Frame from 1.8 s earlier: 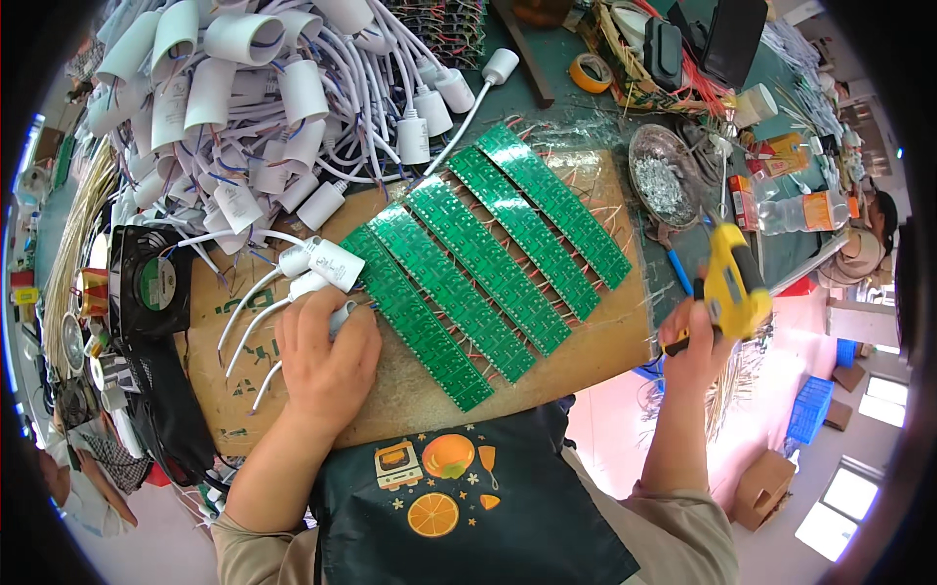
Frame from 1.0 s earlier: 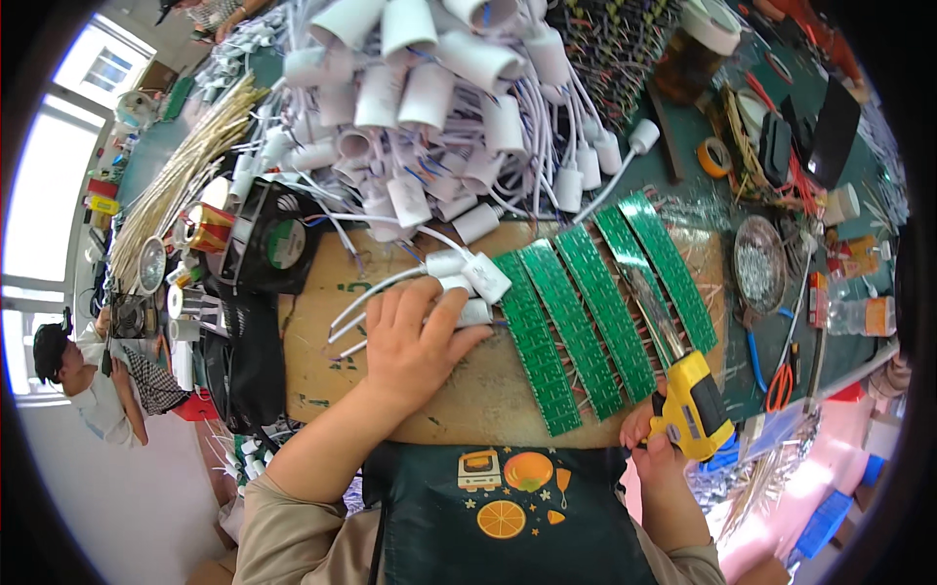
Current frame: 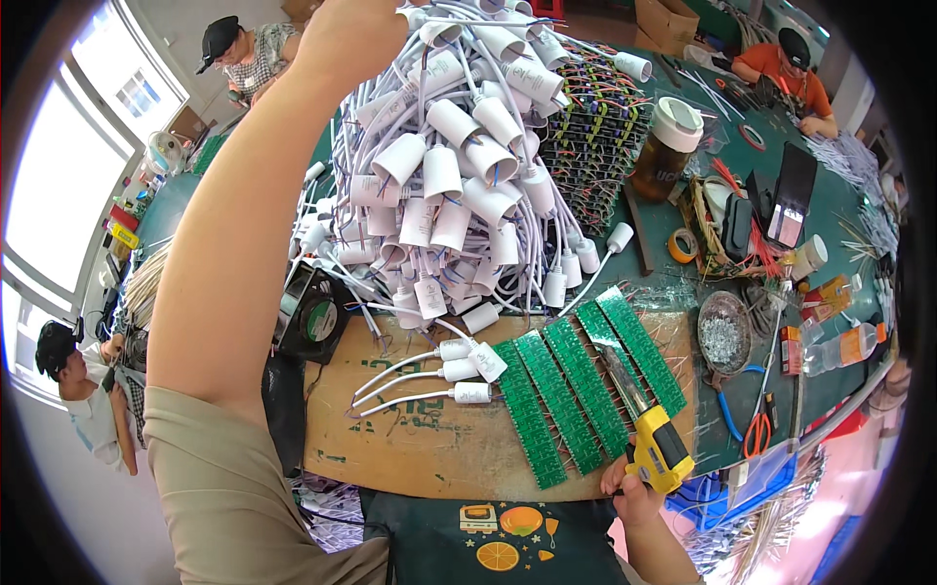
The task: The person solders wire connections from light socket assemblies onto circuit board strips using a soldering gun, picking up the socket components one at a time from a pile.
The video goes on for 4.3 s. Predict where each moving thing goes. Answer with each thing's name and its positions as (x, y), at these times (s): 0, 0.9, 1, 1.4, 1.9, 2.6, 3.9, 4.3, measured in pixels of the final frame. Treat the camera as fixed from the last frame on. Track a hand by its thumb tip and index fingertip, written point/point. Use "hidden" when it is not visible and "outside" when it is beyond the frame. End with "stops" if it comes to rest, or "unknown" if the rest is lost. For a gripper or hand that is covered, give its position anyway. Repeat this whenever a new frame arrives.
yellow soldering gun: (656, 442) (661, 450) (663, 449) (667, 450) (666, 450) (631, 486) (618, 489) (621, 486)
white light socket with cable: (416, 20) (353, 303) (396, 376) (488, 413) (480, 418) stops
left hand: (396, 17)/(415, 2) (337, 410)/(315, 348) (403, 427)/(370, 390) (462, 440)/(484, 424) (473, 434)/(489, 411) (486, 434)/(499, 413) stops
right hand: (624, 481)/(631, 432) (627, 487)/(631, 433) (631, 486)/(632, 432) (631, 487)/(632, 434) (632, 485)/(634, 433) (586, 524)/(593, 517) (580, 525)/(588, 527) (582, 529)/(585, 502)

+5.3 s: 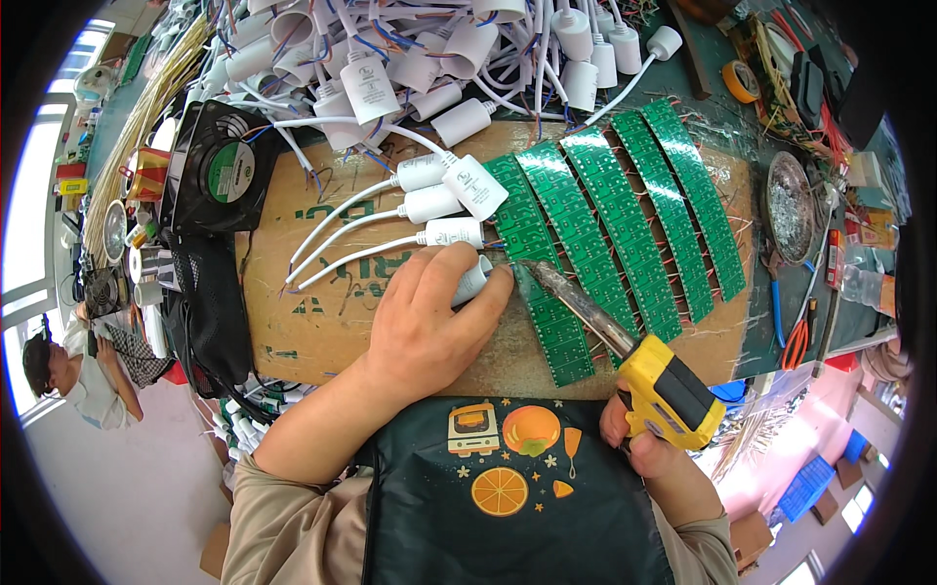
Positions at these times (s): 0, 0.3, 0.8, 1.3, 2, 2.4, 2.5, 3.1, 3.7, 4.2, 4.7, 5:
yellow soldering gun: (663, 385) (666, 386) (660, 385) (660, 382) (685, 377) (698, 367) (698, 365) (699, 362) (693, 358) (698, 355) (711, 347) (714, 351)
white light socket with cable: (471, 279) (470, 278) (471, 277) (471, 278) (470, 279) (469, 278) (465, 277) (461, 288) (514, 234) stops
white light socket with cable: hidden hidden hidden hidden hidden hidden hidden hidden hidden hidden (531, 329) (445, 277)
left hand: (475, 301)/(505, 273) (473, 301)/(504, 272) (472, 302)/(503, 272) (472, 303)/(503, 274) (472, 303)/(503, 273) (469, 302)/(507, 269) (469, 298)/(504, 265) (424, 309)/(445, 271) (536, 113)/(577, 71) (570, 19)/(573, 12) (394, 324)/(415, 308) (398, 329)/(402, 298)
right hand: (626, 448)/(611, 396) (630, 454)/(619, 370) (614, 444)/(610, 382) (613, 437)/(607, 394) (649, 430)/(638, 358) (662, 420)/(646, 344) (662, 420)/(646, 343) (665, 417)/(649, 339) (658, 409)/(647, 337) (661, 404)/(651, 336) (681, 397)/(661, 330) (680, 400)/(665, 328)

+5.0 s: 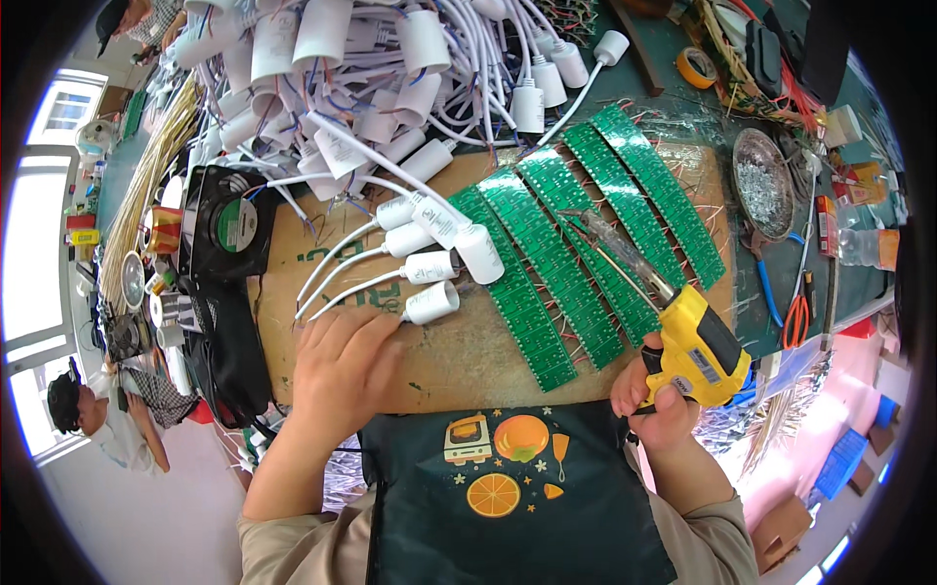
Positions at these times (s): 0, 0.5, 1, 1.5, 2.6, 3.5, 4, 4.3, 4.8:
yellow soldering gun: (697, 341) (701, 346) (683, 380) (651, 404) (658, 404) (656, 404) (656, 403) (665, 403) (688, 391)
white light socket with cable: (430, 303) (440, 311) (438, 318) (461, 322) (467, 317) (471, 315) (471, 315) (471, 314) (463, 316)
left hand: (394, 353)/(393, 324) (439, 340)/(458, 304) (448, 332)/(460, 309) (472, 339)/(482, 313) (472, 330)/(487, 310) (482, 325)/(487, 309) unknown
right hand: (665, 394)/(646, 326) (664, 398)/(645, 329) (644, 436)/(632, 359) (603, 446)/(610, 439) (621, 444)/(620, 439) (615, 444)/(614, 438) (614, 443)/(611, 432) (628, 444)/(619, 420) (648, 450)/(634, 369)

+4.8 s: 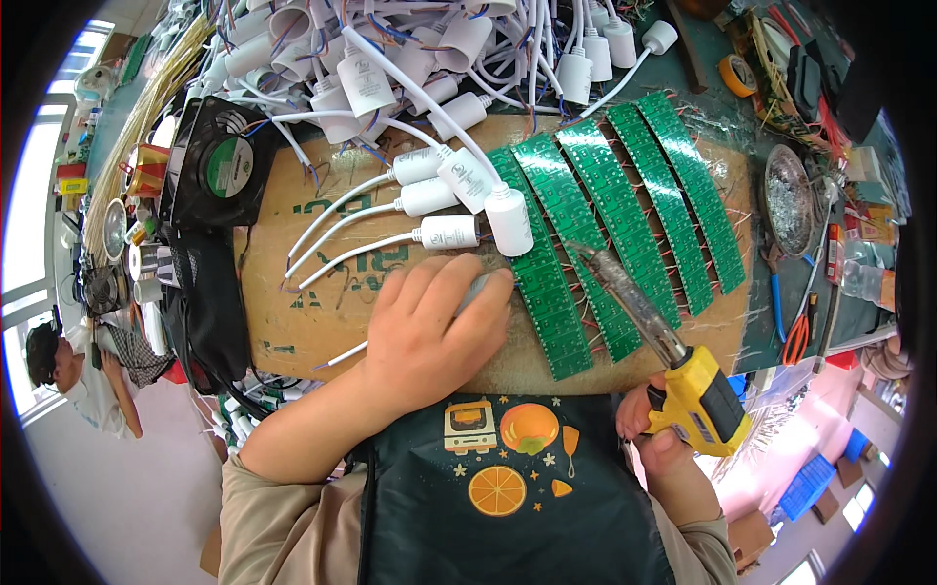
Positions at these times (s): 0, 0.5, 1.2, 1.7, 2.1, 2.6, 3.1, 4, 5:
yellow soldering gun: (700, 395) (718, 364) (710, 344) (708, 343) (715, 356) (684, 398) (659, 421) stops
white light socket with cable: (476, 290) (476, 265) stops
white light socket with cable: hidden hidden hidden hidden (411, 59) (475, 313) stops
left hand: (487, 306)/(500, 281) (461, 288)/(443, 247) unknown
right hand: (657, 451)/(646, 366) (681, 412)/(671, 335) (674, 391)/(666, 323) (670, 389)/(665, 321) (675, 399)/(667, 324) (635, 441)/(634, 396) (617, 458)/(619, 437) (612, 455)/(616, 449) (615, 459)/(618, 451)

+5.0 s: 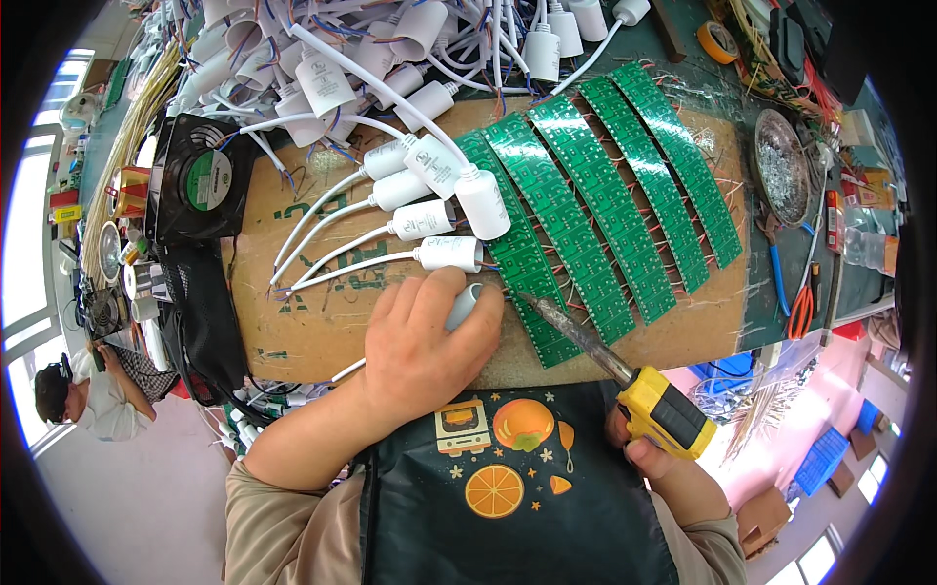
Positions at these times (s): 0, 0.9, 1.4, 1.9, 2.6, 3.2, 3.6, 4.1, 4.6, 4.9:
yellow soldering gun: (660, 408) (658, 404) (661, 406) (694, 400) (731, 357) (719, 320) (716, 313) (716, 327) (711, 329) (687, 329)
white light socket with cable: (464, 306) (470, 305) (473, 305) (472, 305) (462, 277) (460, 291) stops
left hand: (480, 316)/(494, 294) (488, 309)/(496, 290) (488, 311)/(500, 293) (485, 312)/(497, 295) (445, 301)/(434, 259) unknown
right hand: (618, 447)/(621, 437) (615, 441)/(620, 437) (619, 443)/(620, 433) (651, 452)/(638, 392) (691, 408)/(679, 321) (683, 368)/(672, 305) (681, 358)/(674, 292) (674, 373)/(670, 305) (674, 375)/(659, 317) (644, 366)/(642, 334)

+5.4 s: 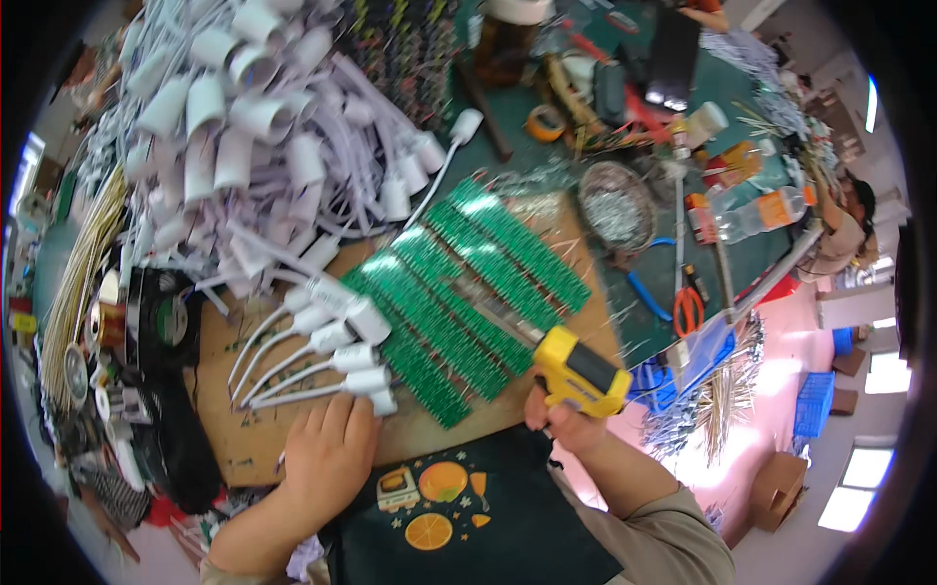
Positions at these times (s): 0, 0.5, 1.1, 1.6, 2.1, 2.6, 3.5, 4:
yellow soldering gun: (577, 369) (577, 395) (573, 419) (573, 422) (571, 430) (573, 441) stops
white light socket with cable: (382, 402) (373, 418) (395, 421) (384, 421) (397, 410) stops
left hand: (372, 428)/(367, 402) (374, 441)/(385, 403) (397, 432)/(394, 405) (388, 440)/(399, 412) (398, 435)/(402, 404) (395, 426)/(407, 399) unknown
right hand: (549, 413)/(535, 387) (556, 451)/(530, 391) (543, 464)/(536, 442) (544, 468)/(533, 439) (544, 470)/(541, 456) (543, 483)/(553, 472) (549, 483)/(549, 464) (546, 488)/(547, 466)

